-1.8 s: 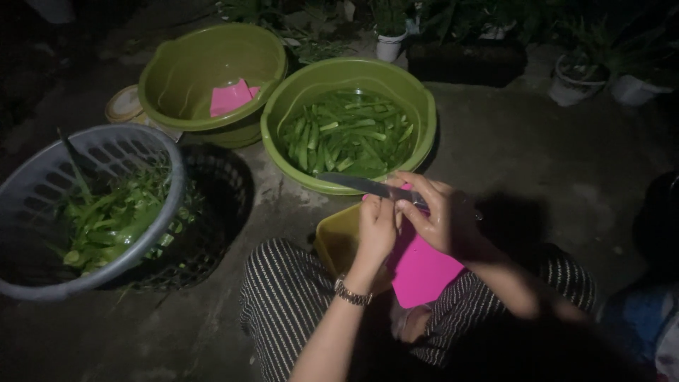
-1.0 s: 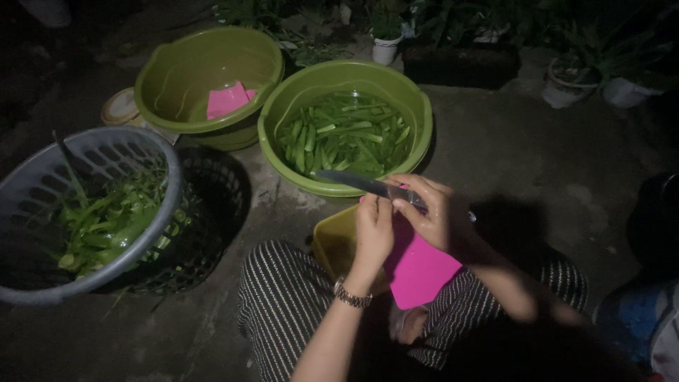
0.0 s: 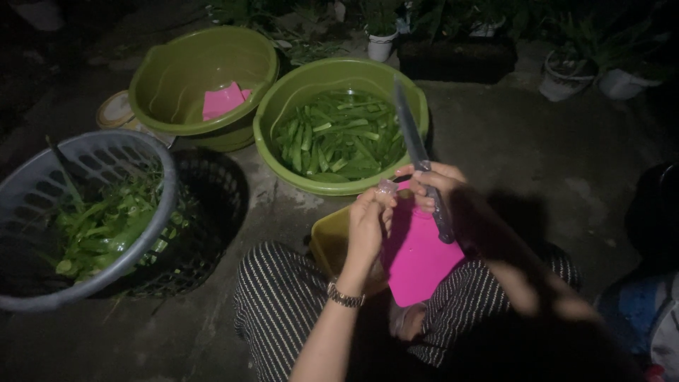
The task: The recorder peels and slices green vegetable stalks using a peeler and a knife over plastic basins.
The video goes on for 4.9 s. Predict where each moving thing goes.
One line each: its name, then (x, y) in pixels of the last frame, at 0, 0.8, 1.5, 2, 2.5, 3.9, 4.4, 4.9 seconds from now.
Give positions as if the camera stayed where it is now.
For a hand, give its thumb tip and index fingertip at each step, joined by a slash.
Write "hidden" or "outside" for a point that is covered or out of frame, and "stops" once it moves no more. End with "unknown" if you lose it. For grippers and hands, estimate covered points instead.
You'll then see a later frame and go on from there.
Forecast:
kitchen knife with dark handle: (421, 161) (388, 206) (407, 204) (399, 200) (365, 194) (362, 212) (368, 202) (384, 209)
thin aloe stalk piece: (387, 189) (390, 195) (388, 198) (382, 195) (359, 204) (344, 215) (336, 213) (338, 202)
left hand: (380, 203)/(391, 205) (383, 199)/(393, 206) (385, 201)/(393, 207) (382, 198)/(392, 201) (351, 208)/(362, 208) (341, 219)/(352, 216) (332, 221)/(349, 203) (328, 201)/(340, 188)
right hand: (417, 177)/(402, 176) (405, 214)/(385, 187) (406, 201)/(385, 189) (397, 197)/(383, 182) (371, 202)/(358, 189) (363, 209)/(344, 202) (372, 203)/(352, 202) (374, 208)/(357, 186)

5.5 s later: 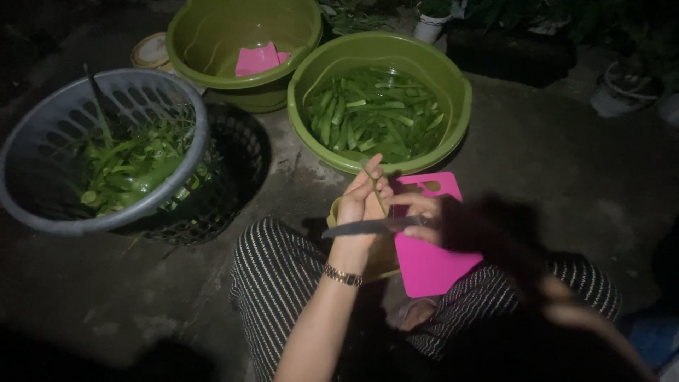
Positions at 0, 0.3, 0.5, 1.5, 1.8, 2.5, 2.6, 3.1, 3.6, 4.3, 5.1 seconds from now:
kitchen knife with dark handle: (395, 225) (394, 221) (397, 220) (398, 208) (420, 189) (421, 196) (421, 196) (412, 206) (391, 216) (395, 219) (396, 222)
thin aloe stalk piece: (376, 190) (379, 190) (380, 190) (386, 184) (396, 178) (394, 182) (392, 184) (369, 174) (372, 181) (378, 186) (382, 187)
left hand: (374, 177)/(379, 155) (377, 177)/(380, 151) (378, 176)/(380, 149) (382, 176)/(382, 149) (385, 175)/(388, 158) (382, 174)/(387, 169) (378, 172)/(384, 172) (367, 165)/(377, 173) (360, 162)/(373, 175) (368, 164)/(377, 179) (374, 163)/(382, 175)
right hand: (408, 236)/(392, 204) (406, 231)/(392, 200) (406, 231)/(393, 203) (413, 219)/(399, 201) (427, 192)/(413, 184) (429, 194)/(409, 186) (428, 196)/(410, 189) (418, 203)/(403, 197) (401, 230)/(391, 204) (405, 232)/(393, 208) (407, 233)/(397, 206)

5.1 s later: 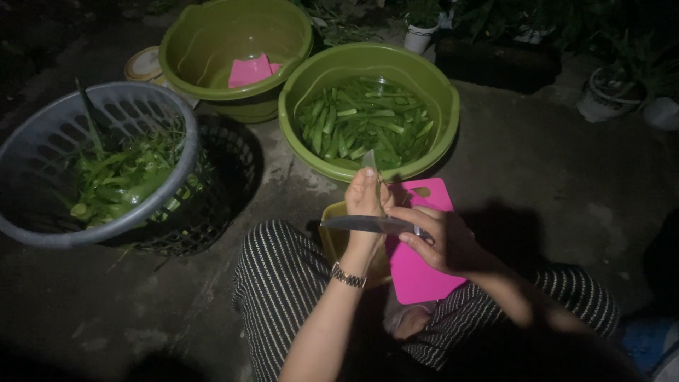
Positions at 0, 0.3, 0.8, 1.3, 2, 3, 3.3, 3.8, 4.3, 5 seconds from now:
kitchen knife with dark handle: (393, 226) (393, 226) (394, 223) (396, 223) (396, 221) (398, 216) (401, 215) (401, 212) (389, 231) (390, 229)
thin aloe stalk piece: (378, 192) (380, 192) (382, 192) (386, 191) (389, 189) (393, 186) (394, 186) (388, 191) (375, 200) (376, 200)
left hand: (370, 169)/(378, 180) (372, 170)/(379, 182) (376, 169)/(383, 183) (384, 171)/(387, 184) (385, 171)/(391, 183) (391, 173)/(397, 182) (391, 174)/(397, 184) (376, 169)/(389, 179) (356, 164)/(372, 179) (361, 163)/(377, 174)

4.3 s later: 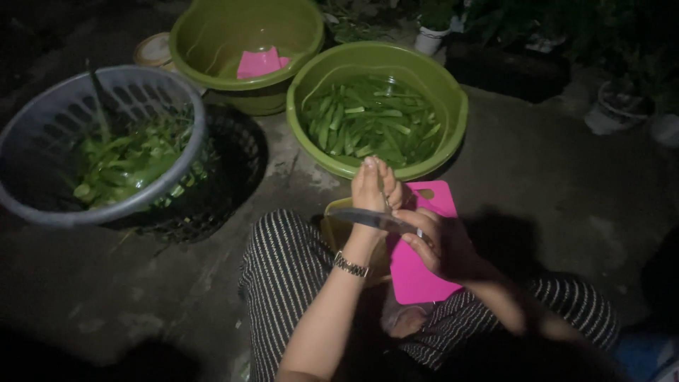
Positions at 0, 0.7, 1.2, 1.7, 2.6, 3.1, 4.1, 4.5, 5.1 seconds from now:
kitchen knife with dark handle: (396, 225) (397, 223) (396, 221) (394, 223) (387, 228) (386, 226) (394, 222) (394, 222) (397, 208)
left hand: (367, 158)/(381, 174) (372, 157)/(387, 169) (378, 157)/(385, 170) (349, 154)/(367, 176) (357, 153)/(374, 179) stops
right hand: (410, 236)/(402, 214) (404, 235)/(400, 212) (404, 235)/(399, 211) (400, 237)/(396, 214) (396, 242)/(387, 219) (398, 240)/(389, 217) (396, 233)/(387, 209) (396, 233)/(385, 211) (409, 222)/(397, 201)

